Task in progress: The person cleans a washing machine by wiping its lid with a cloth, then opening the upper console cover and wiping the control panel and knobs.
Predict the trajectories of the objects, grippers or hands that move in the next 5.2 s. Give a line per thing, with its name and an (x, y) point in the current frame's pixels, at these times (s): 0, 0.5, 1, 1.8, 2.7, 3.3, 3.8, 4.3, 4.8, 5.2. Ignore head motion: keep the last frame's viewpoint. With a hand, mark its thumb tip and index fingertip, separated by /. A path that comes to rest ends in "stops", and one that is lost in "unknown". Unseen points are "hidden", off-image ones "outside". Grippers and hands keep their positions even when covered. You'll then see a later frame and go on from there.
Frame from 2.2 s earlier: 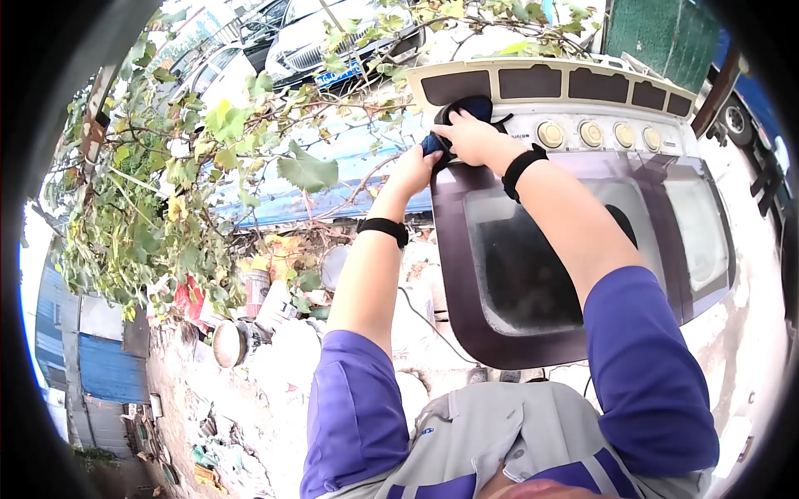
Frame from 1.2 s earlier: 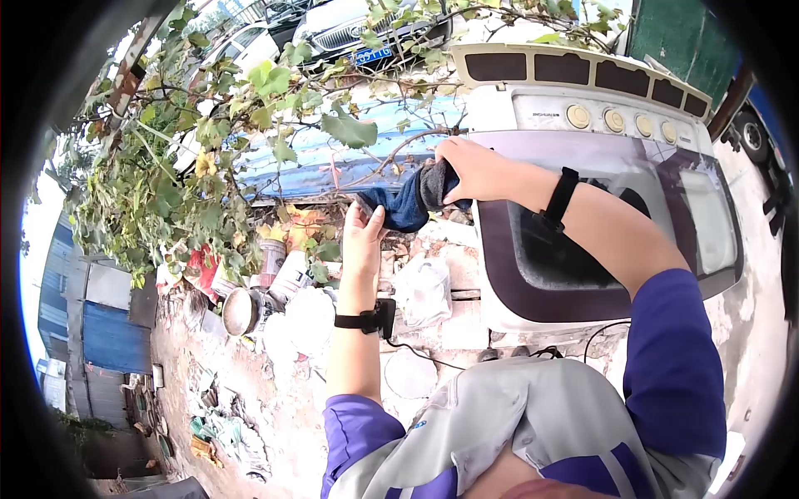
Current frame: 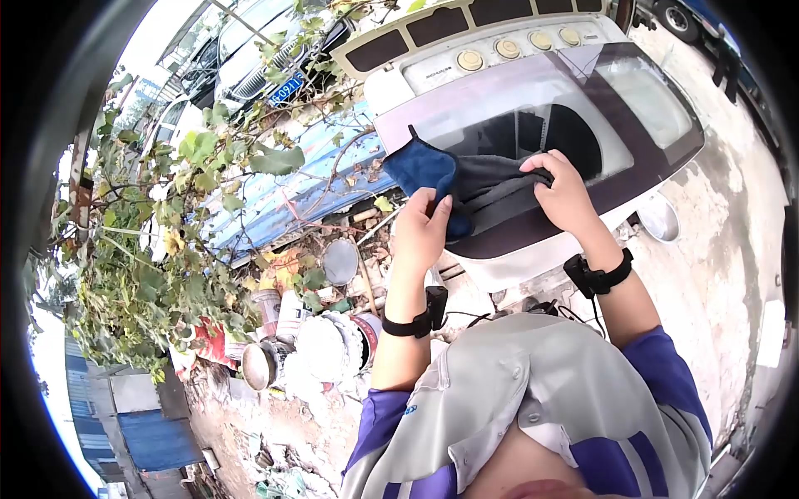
blue and gray cleaning cloth: (464, 187) (493, 198) (522, 203) (632, 155) (458, 168) (463, 182) (477, 89) (410, 95) (406, 91) (398, 87)
left hand: (447, 199)/(441, 205) (436, 221)/(446, 186) (456, 204)/(451, 192) (650, 188)/(634, 158) (470, 227)/(474, 194) (528, 221)/(502, 191) (478, 117)/(471, 100) (439, 111)/(413, 115) (431, 111)/(409, 111) (428, 108)/(409, 105)
right hand: (544, 184)/(529, 170) (545, 196)/(548, 164) (584, 185)/(594, 174) (641, 156)/(632, 134) (480, 183)/(441, 156) (457, 166)/(431, 185) (505, 105)/(496, 79) (421, 86)/(407, 76) (416, 97)/(408, 80) (406, 81)/(394, 75)

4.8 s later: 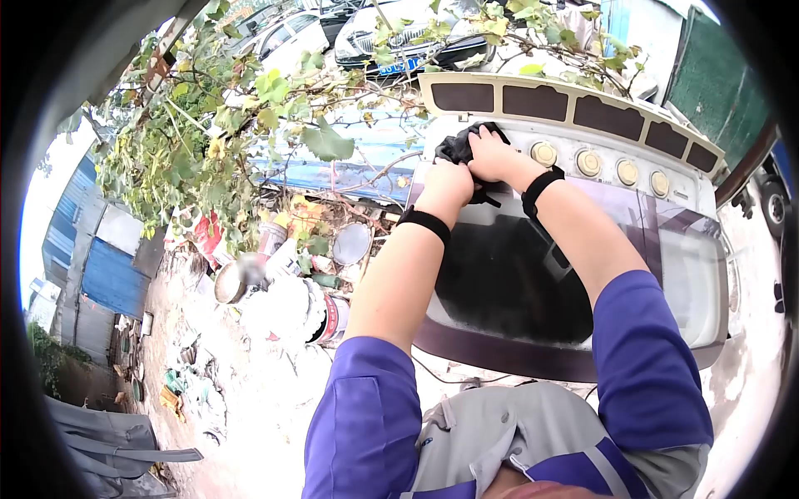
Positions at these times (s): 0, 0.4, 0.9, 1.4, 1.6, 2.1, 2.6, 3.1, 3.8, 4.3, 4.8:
blue and gray cleaning cloth: (464, 152) (459, 144) (492, 148) (477, 160) (478, 161) (484, 159) (479, 155) (485, 154) (490, 161) stops
left hand: (475, 184)/(456, 171) (474, 180)/(460, 166) (483, 181)/(480, 158) (476, 196)/(482, 169) (473, 198)/(482, 171) (470, 189)/(479, 178) (476, 186)/(475, 185) (474, 188)/(477, 181) (470, 192)/(482, 181) (463, 190)/(476, 177) (476, 192)/(490, 181)
right hand: (469, 164)/(475, 141) (469, 142)/(464, 129) (515, 142)/(524, 135) (488, 154)/(488, 138) (492, 153)/(494, 137) (498, 149)/(480, 139) (496, 155)/(482, 129) (501, 147)/(481, 129) (492, 148)/(485, 145) (478, 134)/(492, 129) (482, 138)/(480, 131)

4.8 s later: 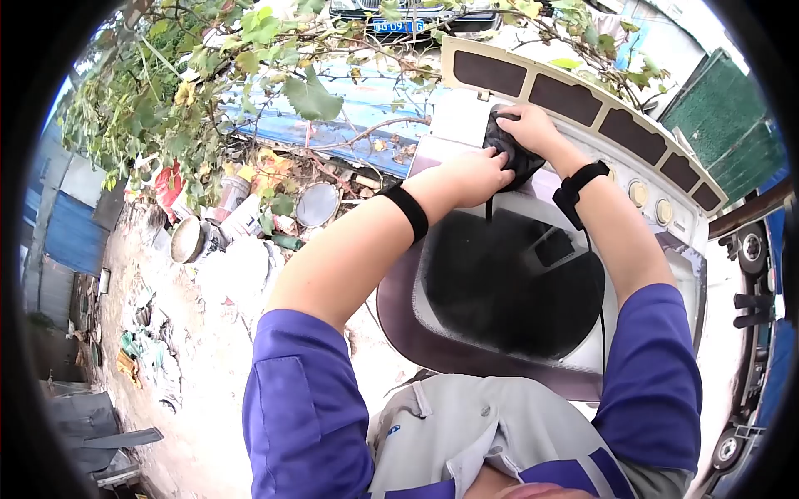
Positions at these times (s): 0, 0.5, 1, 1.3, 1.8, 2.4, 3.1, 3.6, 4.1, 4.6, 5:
blue and gray cleaning cloth: (512, 150) (508, 156) (513, 166) (521, 170) (516, 165) (533, 149) (573, 168) (567, 148) (543, 135) (613, 169) (618, 171)
left hand: (488, 184)/(504, 174) (503, 198)/(518, 183) (506, 198)/(516, 186) (502, 200)/(516, 186) (480, 166)/(494, 161) (506, 146)/(510, 142) (554, 171)/(548, 161) (548, 149)/(548, 143) (525, 128)/(519, 126) (595, 154)/(591, 150) (580, 159)/(576, 156)
right hand: (501, 124)/(499, 115) (499, 132)/(493, 125) (504, 141)/(490, 142) (504, 151)/(495, 150) (522, 159)/(505, 140) (559, 131)/(553, 118) (586, 191)/(596, 167) (588, 164)/(582, 142) (561, 149)/(558, 139) (634, 173)/(628, 166) (645, 178)/(641, 166)

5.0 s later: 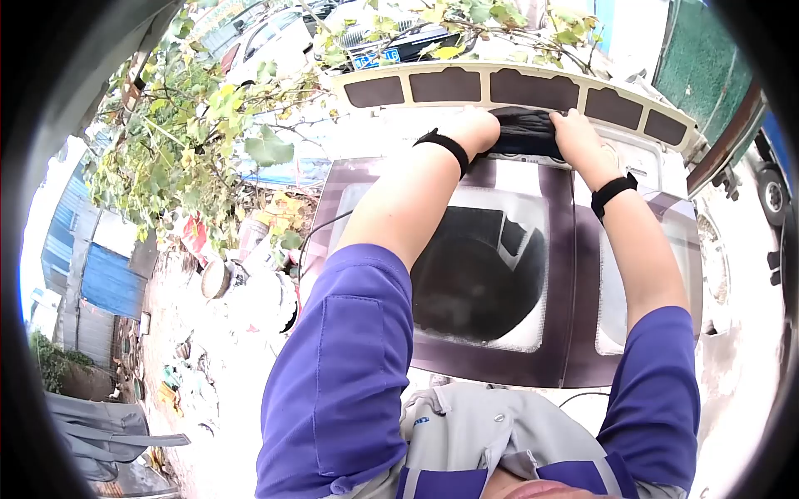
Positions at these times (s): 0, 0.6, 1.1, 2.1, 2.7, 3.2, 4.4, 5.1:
blue and gray cleaning cloth: (524, 132) (465, 127) (538, 125) (583, 135) (647, 144) (644, 164) (634, 172) (644, 171)
left hand: (476, 134)/(477, 133) (450, 114)/(448, 116) (520, 125)/(518, 126) (570, 117)/(567, 113) (647, 162)/(644, 160) (638, 176)/(635, 176) (624, 192)/(622, 192) (634, 188)/(633, 189)
right hand: (558, 127)/(552, 117) (474, 109)/(470, 102) (548, 112)/(537, 101) (589, 126)/(580, 115) (656, 147)/(653, 137) (652, 167)/(649, 163) (639, 179)/(638, 163) (652, 168)/(646, 158)

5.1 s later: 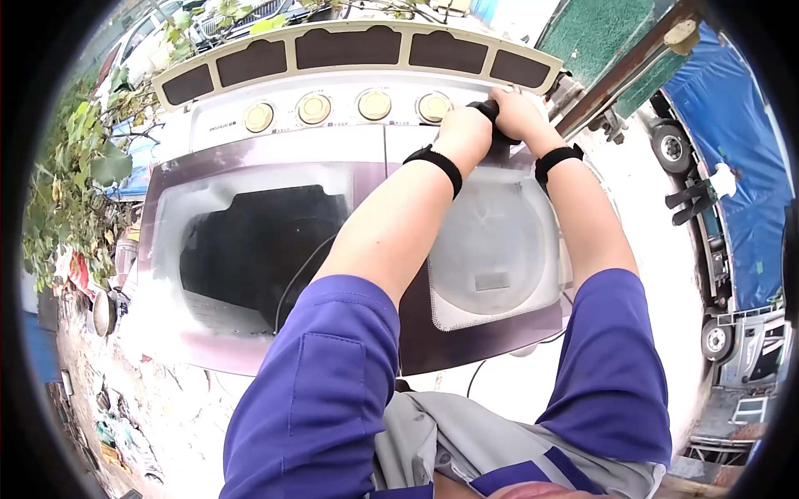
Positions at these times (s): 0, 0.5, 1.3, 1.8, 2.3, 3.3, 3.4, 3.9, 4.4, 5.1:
blue and gray cleaning cloth: (488, 115) (449, 113) (430, 92) (462, 112) (451, 95) (480, 113) (474, 107) (575, 160) (616, 384) (591, 418)
left hand: (473, 135)/(473, 136) (414, 127)/(416, 129) (419, 114)/(416, 106) (460, 142)/(449, 133) (431, 113)/(424, 110) (467, 133)/(478, 128) (467, 136)/(477, 125) (537, 170)/(554, 122) (631, 361)/(648, 338) (580, 413)/(603, 393)
right hand: (499, 112)/(492, 101) (462, 106)/(457, 93) (455, 86)/(451, 75) (478, 98)/(473, 88) (468, 86)/(471, 73) (495, 113)/(497, 106) (489, 113)/(490, 105) (601, 152)/(593, 144) (606, 391)/(628, 376) (595, 419)/(621, 400)

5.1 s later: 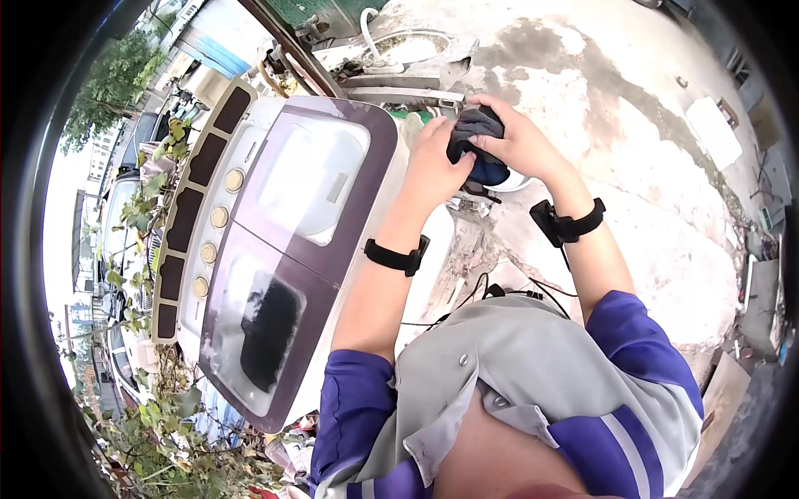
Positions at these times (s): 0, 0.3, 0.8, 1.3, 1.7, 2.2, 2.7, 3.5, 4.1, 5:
blue and gray cleaning cloth: (479, 143) (497, 147) (491, 170) (475, 168) (480, 168) (489, 149) (491, 160) (359, 195) (262, 243) (241, 168)
left hand: (469, 153)/(455, 122) (475, 129)/(481, 129) (478, 138)/(475, 138) (420, 173)/(431, 192) (455, 203)/(433, 177) (486, 177)/(470, 183) (466, 136)/(477, 139) (288, 191)/(312, 195) (259, 309)/(249, 301) (247, 189)/(235, 176)
right hand: (477, 140)/(473, 103) (510, 119)/(520, 92) (505, 166)/(501, 144) (518, 116)/(516, 115) (475, 134)/(468, 128) (504, 104)/(491, 93) (523, 126)/(541, 116) (392, 170)/(381, 163) (251, 185)/(253, 167) (251, 148)/(239, 143)

